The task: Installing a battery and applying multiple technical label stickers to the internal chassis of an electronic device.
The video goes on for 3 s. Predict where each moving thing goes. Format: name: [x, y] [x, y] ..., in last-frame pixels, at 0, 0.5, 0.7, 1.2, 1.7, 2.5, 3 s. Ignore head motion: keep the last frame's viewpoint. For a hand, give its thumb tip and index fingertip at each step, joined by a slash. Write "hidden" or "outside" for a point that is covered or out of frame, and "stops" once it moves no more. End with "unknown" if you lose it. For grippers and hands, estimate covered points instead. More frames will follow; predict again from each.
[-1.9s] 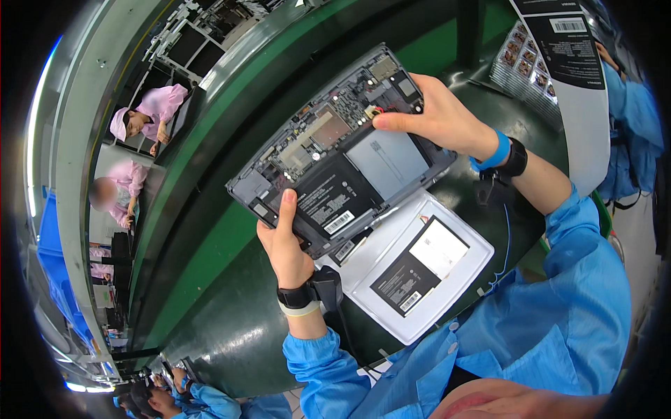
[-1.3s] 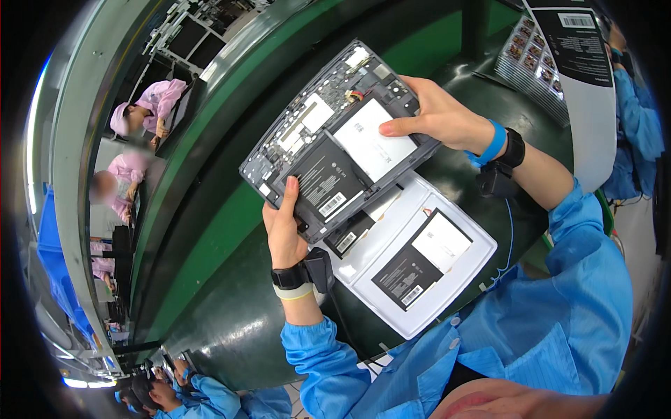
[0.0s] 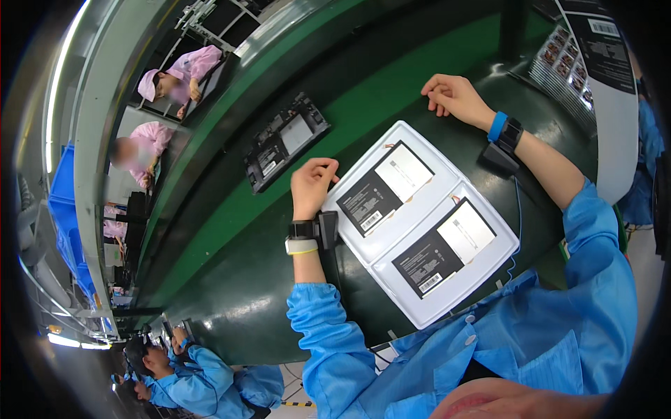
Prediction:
left hand: [334, 160]/[334, 159] [318, 154]/[318, 152] [310, 160]/[311, 161] stops

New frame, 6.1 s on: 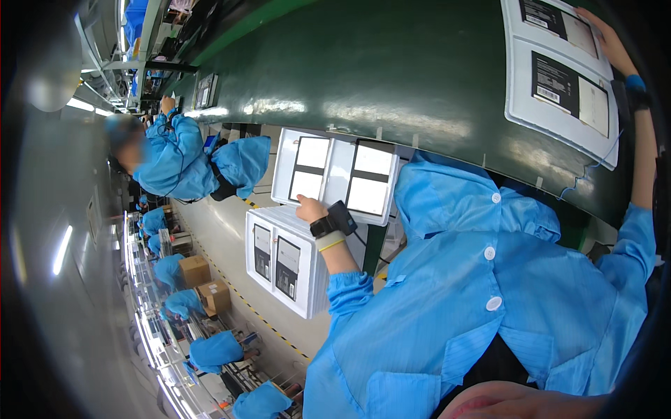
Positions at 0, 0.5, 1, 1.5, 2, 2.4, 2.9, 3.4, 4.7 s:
white plastic battery tray: [561, 63] [573, 75] stops
white plastic battery tray: [335, 175] [331, 199] [268, 179] [422, 81] [459, 63] stops
left hand: [295, 193]/[300, 199] [279, 216]/[282, 219] [208, 201]/[224, 196] [347, 54]/[357, 58] [376, 27]/[361, 7] unknown

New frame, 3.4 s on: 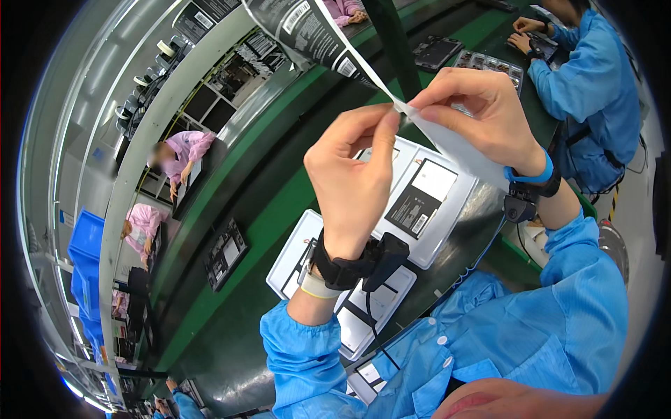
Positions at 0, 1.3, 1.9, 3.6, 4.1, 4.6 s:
long label backing strip: [404, 108] [482, 124] stops
black barcode label sticker: [362, 79] [334, 246] [323, 253] [320, 269] stops
flat silver battery with black edges: outside outside [319, 255] [316, 261] [322, 257] [327, 254]
left hand: [393, 117]/[389, 110] [303, 281]/[289, 262] [328, 279]/[303, 264] [317, 293]/[297, 270] unknown
right hand: [427, 114]/[415, 106] [343, 230]/[347, 225] [327, 238]/[330, 235] [329, 256]/[332, 255] stops

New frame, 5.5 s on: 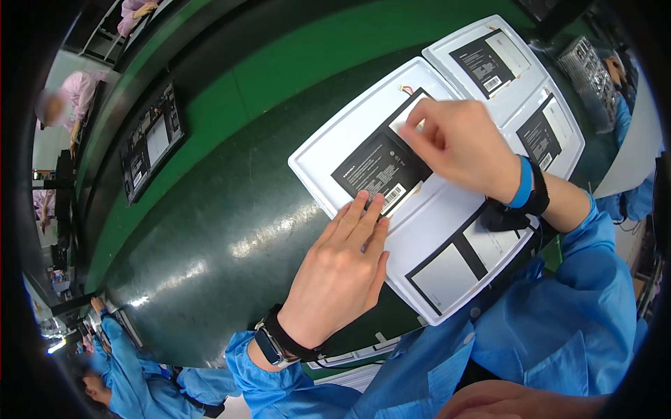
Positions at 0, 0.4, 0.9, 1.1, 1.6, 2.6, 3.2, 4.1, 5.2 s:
white plastic battery tray: [414, 191] [414, 191] [414, 191] [414, 191] [414, 191] [414, 191] [414, 191] [414, 191] [423, 170]
long label backing strip: [637, 141] [637, 141] [637, 141] [637, 141] [637, 141] hidden hidden [636, 171] [636, 171]
black barcode label sticker: hidden hidden hidden hidden hidden hidden hidden [613, 126] [557, 151]
left hand: [380, 253]/[385, 224] [377, 253]/[386, 222] [377, 252]/[386, 223] [381, 247]/[388, 218] [395, 234]/[396, 202] unknown
right hand: [413, 140]/[419, 136] [402, 236]/[367, 164] [439, 233]/[406, 160] [468, 215]/[439, 153] unknown

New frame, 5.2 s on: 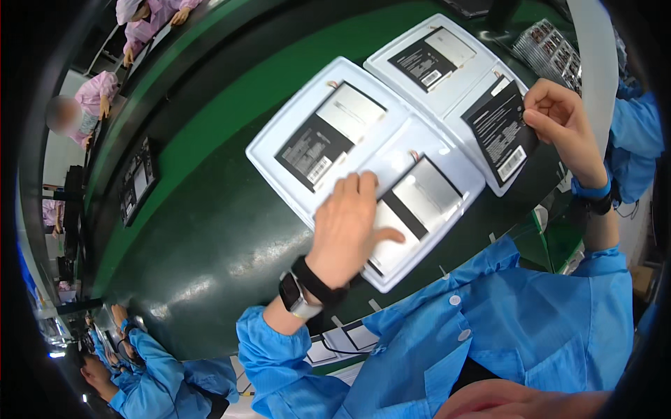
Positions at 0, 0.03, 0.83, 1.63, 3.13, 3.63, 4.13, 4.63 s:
white plastic battery tray: [365, 171] [362, 168] [352, 162] stops
black barcode label sticker: [500, 132] [499, 134] [370, 210] [367, 210] [365, 210] [366, 200] stops
left hand: [398, 235]/[374, 189] [394, 226]/[369, 183] [329, 208]/[330, 199] [328, 208]/[331, 199] [337, 212]/[326, 201] [335, 207]/[330, 199] [336, 208]/[329, 199] [332, 210]/[323, 202]
right hand: [521, 118]/[524, 116] [521, 122]/[524, 120] [394, 191]/[402, 192] [392, 193]/[399, 193] [409, 186]/[403, 160] [381, 283]/[354, 220] [377, 279]/[358, 208] [383, 270]/[363, 198]

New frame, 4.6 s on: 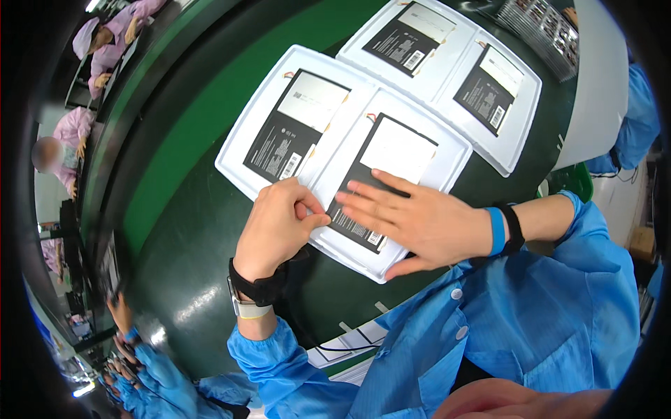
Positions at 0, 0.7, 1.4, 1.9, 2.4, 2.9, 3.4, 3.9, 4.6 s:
white plastic battery tray: [446, 68] [446, 68] [460, 109] [466, 112] stops
white plastic battery tray: [344, 157] [344, 157] [332, 202] [339, 193] stops
flat battery with black label: [409, 38] [409, 38] [409, 38] [433, 70] [423, 47] [425, 36] [426, 35] [403, 26] [419, 25]
tan adhesive liner strips: hidden hidden hidden hidden hidden [453, 12] [450, 14] [448, 16] [455, 30]
left hand: [324, 220]/[313, 213] [309, 148]/[297, 137] [314, 163]/[291, 115] [441, 91]/[412, 44] [431, 61]/[406, 41] [438, 35]/[424, 26] [450, 46]/[398, 2] [422, 7]/[401, 2] [448, 8]/outside
right hand: [388, 278]/[356, 205] [378, 252]/[348, 192] [502, 85]/[510, 69] [459, 22]/[455, 29] [467, 21]/[456, 23] [472, 20]/[462, 16] [468, 30]/[459, 28] [471, 29]/[465, 26] [474, 37]/[468, 33]

